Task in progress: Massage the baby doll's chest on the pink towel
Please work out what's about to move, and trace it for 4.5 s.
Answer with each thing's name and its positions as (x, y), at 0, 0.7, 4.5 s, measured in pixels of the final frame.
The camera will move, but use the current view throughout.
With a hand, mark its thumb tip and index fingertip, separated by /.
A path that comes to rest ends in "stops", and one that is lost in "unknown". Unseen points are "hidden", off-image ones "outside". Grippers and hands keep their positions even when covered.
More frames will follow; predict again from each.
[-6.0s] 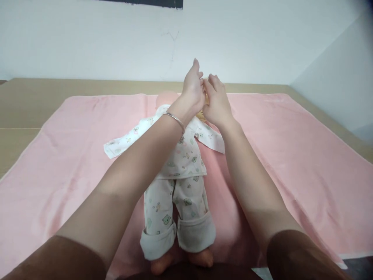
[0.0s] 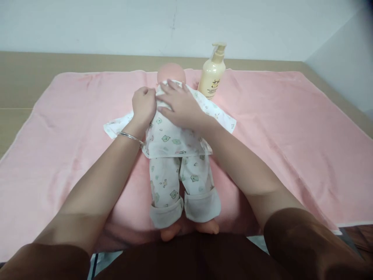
left hand: (153, 92)/(156, 98) (154, 90)/(160, 99) (163, 108)/(168, 113)
right hand: (159, 107)/(156, 103) (172, 94)/(184, 89) (181, 96)/(175, 96)

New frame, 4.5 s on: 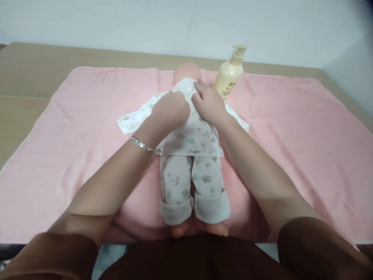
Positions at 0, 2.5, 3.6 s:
left hand: (177, 106)/(181, 111) (170, 81)/(178, 99) (175, 77)/(177, 98)
right hand: (196, 95)/(189, 95) (184, 97)/(178, 94) (198, 81)/(185, 64)

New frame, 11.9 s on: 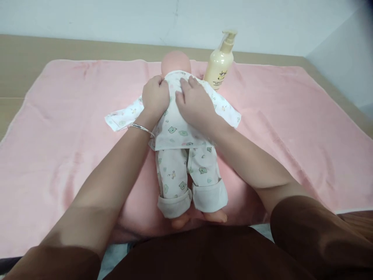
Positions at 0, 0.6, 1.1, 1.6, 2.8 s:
right hand: (176, 93)/(175, 82) (181, 86)/(183, 85) (175, 89)/(181, 93) (180, 84)/(181, 90) (183, 93)/(183, 105)

